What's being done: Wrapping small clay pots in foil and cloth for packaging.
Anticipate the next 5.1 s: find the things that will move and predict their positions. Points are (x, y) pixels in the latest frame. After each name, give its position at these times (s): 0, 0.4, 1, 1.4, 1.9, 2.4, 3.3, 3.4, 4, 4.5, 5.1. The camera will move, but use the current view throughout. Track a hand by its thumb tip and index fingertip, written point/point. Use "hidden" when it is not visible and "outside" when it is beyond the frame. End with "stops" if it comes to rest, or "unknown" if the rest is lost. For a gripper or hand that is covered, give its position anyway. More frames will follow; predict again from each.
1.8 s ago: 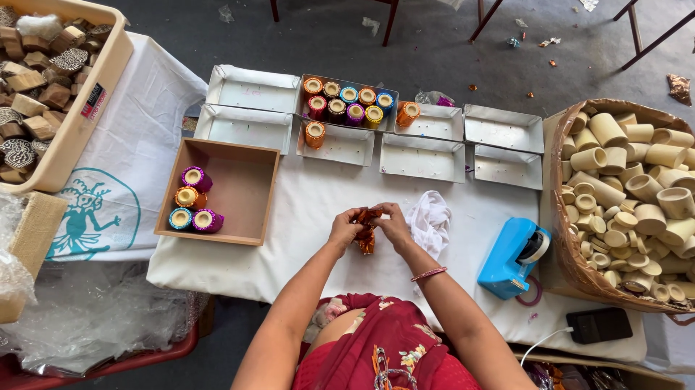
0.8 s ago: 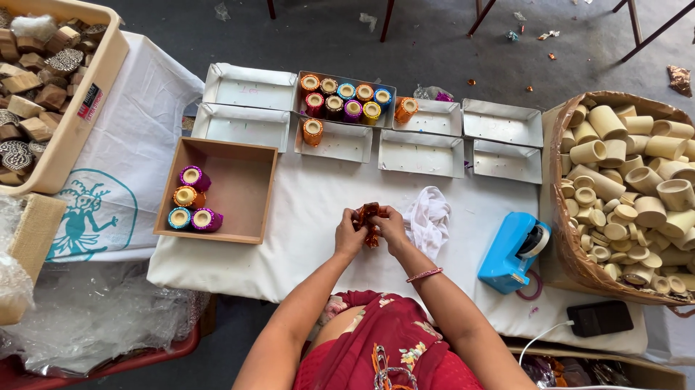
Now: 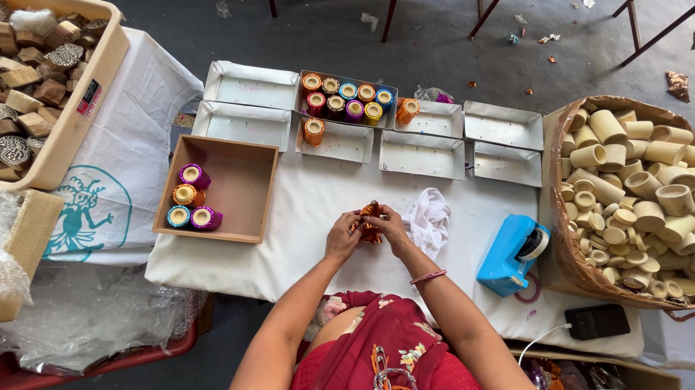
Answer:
right hand: (368, 217)/(368, 210) (368, 218)/(366, 212) (376, 225)/(371, 209) (375, 216)/(375, 213) (376, 218)/(380, 216) (375, 225)/(372, 218) (373, 237)/(371, 227) (374, 237)/(371, 227) (378, 236)/(379, 234) (378, 225)/(372, 214) (374, 218)/(371, 213)

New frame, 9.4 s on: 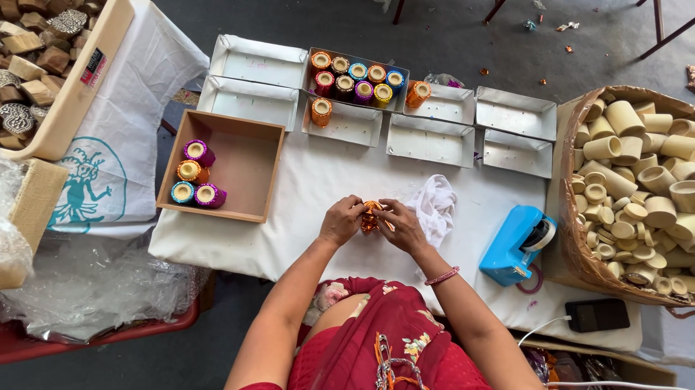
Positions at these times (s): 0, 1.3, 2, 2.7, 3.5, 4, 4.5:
left hand: (361, 213)/(364, 208) (367, 223)/(367, 209) (363, 220)/(365, 205) (370, 223)/(371, 213) (370, 226)/(372, 220) (375, 229)/(378, 215) (381, 222)/(375, 214)
right hand: (380, 222)/(375, 212) (509, 254)/(515, 255) (510, 273)/(508, 272) (405, 229)/(402, 230) (381, 212)/(399, 196) (384, 220)/(399, 200) (394, 220)/(404, 213)

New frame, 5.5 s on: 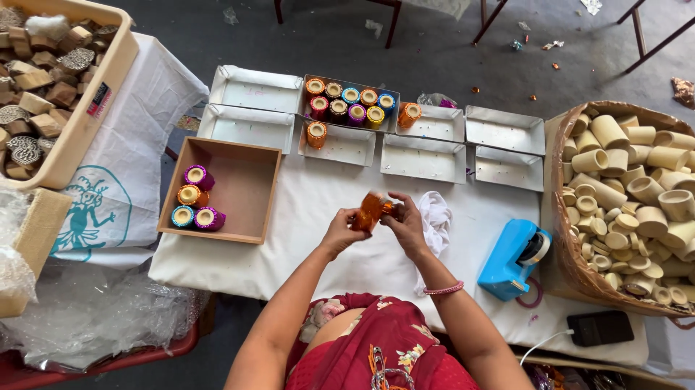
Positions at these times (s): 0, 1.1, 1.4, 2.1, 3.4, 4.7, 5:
left hand: (372, 233)/(365, 207) (363, 222)/(359, 200) (358, 218)/(353, 199) (362, 230)/(365, 208) (370, 239)/(368, 212) (371, 211)/(367, 214) (370, 213)/(368, 213)
right hand: (381, 216)/(390, 193) (361, 233)/(367, 217) (363, 226)/(370, 197) (375, 229)/(385, 217) (380, 219)/(379, 214) (378, 221)/(378, 217) (377, 221)/(376, 219)

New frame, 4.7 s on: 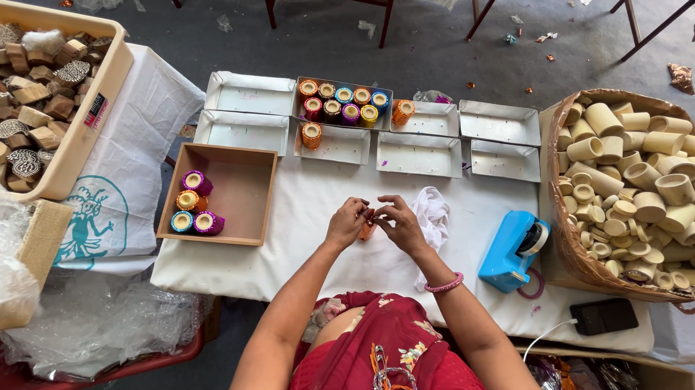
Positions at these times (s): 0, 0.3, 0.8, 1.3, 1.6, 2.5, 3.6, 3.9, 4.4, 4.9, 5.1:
small pot in orange foil: (367, 225) (368, 225) (371, 224) (369, 225) (368, 226) (373, 228) (379, 225) (382, 225) (385, 221) stops
left hand: (370, 210)/(367, 213) (370, 212)/(367, 212) (367, 214)/(368, 215) (369, 214)/(370, 214) (368, 215)/(368, 217) (374, 213)/(372, 217) (378, 210)/(377, 217) (379, 214)/(376, 218) (390, 221)/(378, 210) (384, 228)/(381, 221) (393, 233)/(380, 210)
right hand: (377, 219)/(377, 215) (376, 220)/(375, 218) (383, 231)/(384, 228) (377, 222)/(375, 217) (375, 223)/(376, 217) (380, 223)/(379, 214) (383, 223)/(380, 216) (391, 223)/(386, 217) (399, 214)/(398, 210) (452, 202)/(456, 196) (445, 208)/(467, 196)

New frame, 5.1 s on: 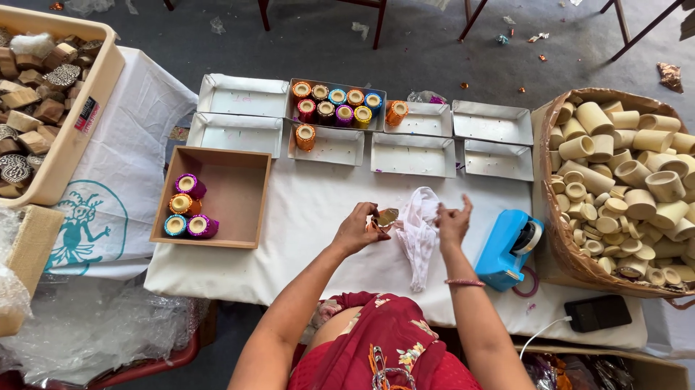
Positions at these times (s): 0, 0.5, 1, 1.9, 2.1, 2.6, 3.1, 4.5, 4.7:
small pot in orange foil: (383, 220) (376, 221) (371, 214) (370, 214) (370, 213) (368, 213) (366, 211) (365, 217) (365, 218)
left hand: (388, 233)/(375, 210) (378, 235)/(371, 211) (373, 225)/(365, 214) (380, 233)/(372, 208) (375, 229)/(364, 205) (366, 224)/(366, 208) (372, 229)/(368, 206) (375, 232)/(369, 209) (375, 234)/(369, 208)
right hand: (440, 208)/(461, 196) (382, 225)/(405, 196) (379, 227)/(386, 202) (374, 226)/(383, 197) (373, 227)/(389, 201) (375, 224)/(389, 202) (373, 225)/(385, 202) (373, 230)/(377, 214) (372, 231)/(373, 215)

